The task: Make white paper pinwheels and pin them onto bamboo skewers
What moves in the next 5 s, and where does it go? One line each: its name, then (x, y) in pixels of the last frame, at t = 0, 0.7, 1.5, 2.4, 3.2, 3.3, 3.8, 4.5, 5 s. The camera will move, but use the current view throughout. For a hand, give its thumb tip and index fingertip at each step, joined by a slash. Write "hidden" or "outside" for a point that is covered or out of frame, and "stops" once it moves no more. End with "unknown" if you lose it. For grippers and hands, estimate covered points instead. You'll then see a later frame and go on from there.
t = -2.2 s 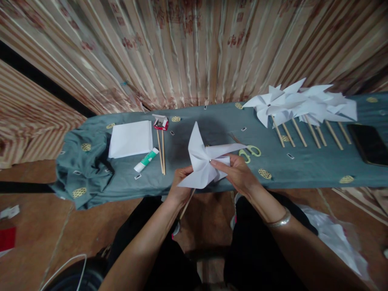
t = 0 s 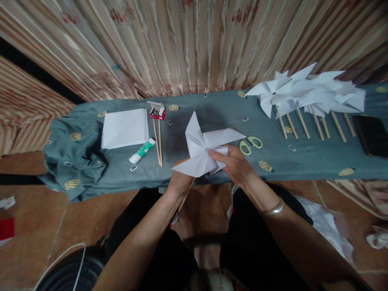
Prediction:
white paper pinwheel on a skewer: (206, 151) (208, 155) (207, 153) (206, 148) (207, 148) (207, 149) (206, 146) (213, 139) (212, 139)
left hand: (207, 161)/(203, 162) (207, 174)/(203, 187) (203, 170)/(202, 186) (203, 166)/(202, 181) (203, 167)/(204, 181) (203, 167)/(204, 181) (204, 165)/(205, 178) (210, 168)/(208, 167) (210, 168)/(208, 166)
right hand: (208, 150)/(207, 149) (209, 155)/(207, 155) (207, 154)/(207, 156) (207, 149)/(205, 150) (207, 149)/(206, 148) (207, 149)/(206, 148) (208, 148)/(206, 146) (215, 140)/(212, 139) (215, 140)/(214, 142)

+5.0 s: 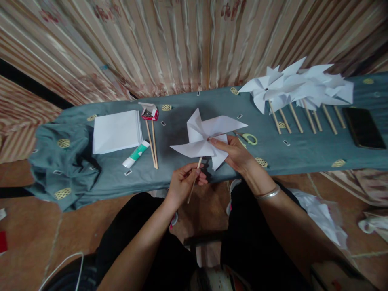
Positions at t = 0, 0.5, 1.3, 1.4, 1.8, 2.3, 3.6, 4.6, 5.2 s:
white paper pinwheel on a skewer: (206, 139) (206, 139) (204, 152) (203, 149) (191, 134) (191, 122) (209, 119) (205, 118) (212, 121)
left hand: (205, 168)/(204, 167) (206, 168)/(204, 167) (211, 179)/(210, 178) (210, 178)/(209, 176) (202, 167)/(200, 163) (200, 158)/(198, 153) (206, 159)/(204, 154) (203, 157)/(204, 157) (208, 161)/(207, 156)
right hand: (209, 140)/(209, 141) (209, 141)/(207, 141) (210, 148)/(207, 148) (211, 149)/(208, 146) (217, 146)/(212, 146) (193, 182)/(197, 186) (220, 139)/(220, 135) (237, 139)/(231, 147) (237, 129)/(238, 124)

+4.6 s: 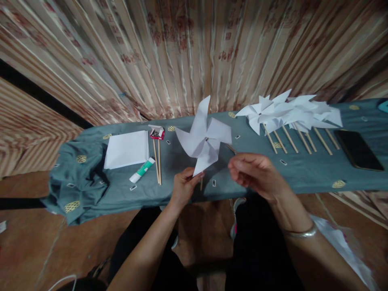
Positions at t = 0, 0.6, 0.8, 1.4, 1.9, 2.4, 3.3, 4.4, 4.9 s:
white paper pinwheel on a skewer: (206, 140) (212, 143) (210, 142) (205, 140) (213, 146) (208, 143) (192, 135) (248, 116) (247, 117)
left hand: (204, 175)/(205, 174) (208, 179)/(208, 174) (207, 177)/(207, 172) (204, 175)/(206, 172) (211, 182)/(211, 180) (209, 177)/(208, 174) (212, 171)/(210, 166) (212, 173)/(210, 165) (209, 173)/(208, 167)
right hand: (231, 161)/(227, 167) (233, 151)/(235, 146) (226, 157)/(229, 152) (213, 168)/(210, 163) (230, 150)/(233, 141) (222, 159)/(223, 153) (210, 183)/(211, 185) (256, 146)/(256, 149) (258, 145)/(261, 147)

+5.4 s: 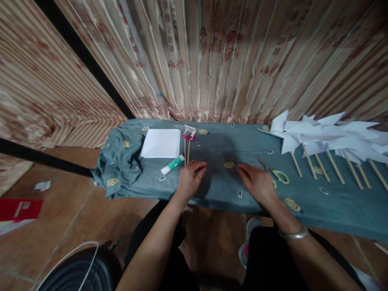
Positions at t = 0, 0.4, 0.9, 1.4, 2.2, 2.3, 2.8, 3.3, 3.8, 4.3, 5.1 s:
square white paper sheet: (161, 143) (161, 143) (161, 143) (161, 143) (161, 143) (161, 143) (161, 143) (160, 143) (158, 144) (160, 146) (172, 143)
left hand: (205, 169)/(208, 166) (189, 173)/(193, 165) (191, 173)/(196, 165) (170, 155)/(172, 151) (169, 157)/(169, 151) (168, 158)/(169, 151) (157, 147)/(157, 141) (138, 143)/(137, 137) (134, 145)/(133, 138) (141, 144)/(139, 137) (168, 148)/(164, 135)
right hand: (241, 169)/(237, 168) (220, 174)/(216, 174) (215, 172)/(211, 172) (213, 172)/(208, 172) (211, 171)/(207, 172) (209, 172)/(206, 174) unknown

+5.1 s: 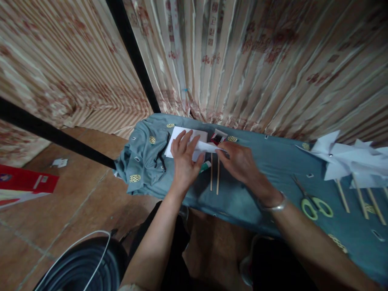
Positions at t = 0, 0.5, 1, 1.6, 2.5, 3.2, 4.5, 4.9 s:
square white paper sheet: (201, 146) (265, 189) (267, 195) (264, 197) (268, 204) (268, 197) (265, 200) (264, 200)
bamboo skewer: (218, 172) (239, 170) (229, 168) (215, 167) stops
left hand: (203, 153)/(201, 138) (247, 206)/(260, 202) (233, 200)/(243, 186) (246, 216)/(251, 200) (251, 210)/(261, 206) (255, 200)/(255, 186) (256, 200)/(257, 194) (255, 198)/(253, 191)
right hand: (217, 151)/(215, 153) (274, 217)/(265, 211) (287, 224)/(277, 219) (288, 226)/(275, 220) (284, 230)/(272, 223) (288, 211)/(285, 201) (286, 203)/(282, 197) (285, 201)/(281, 196)

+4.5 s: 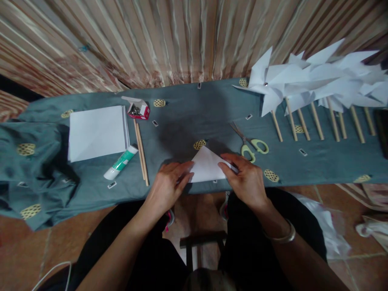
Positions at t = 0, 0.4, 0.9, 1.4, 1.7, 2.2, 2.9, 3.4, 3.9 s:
left hand: (191, 174)/(193, 165) (190, 172)/(190, 164) (217, 200)/(220, 178) (216, 200)/(218, 176) (215, 200)/(218, 176) (216, 202)/(218, 177) (213, 197)/(217, 176) (201, 197)/(210, 179) (186, 203)/(193, 183)
right hand: (221, 163)/(219, 157) (220, 161)/(218, 156) (220, 161)/(219, 156) (220, 161)/(219, 156) (220, 160)/(219, 155) (219, 161)/(218, 156) (222, 183)/(211, 174) (225, 190)/(212, 174) (216, 196)/(203, 184)

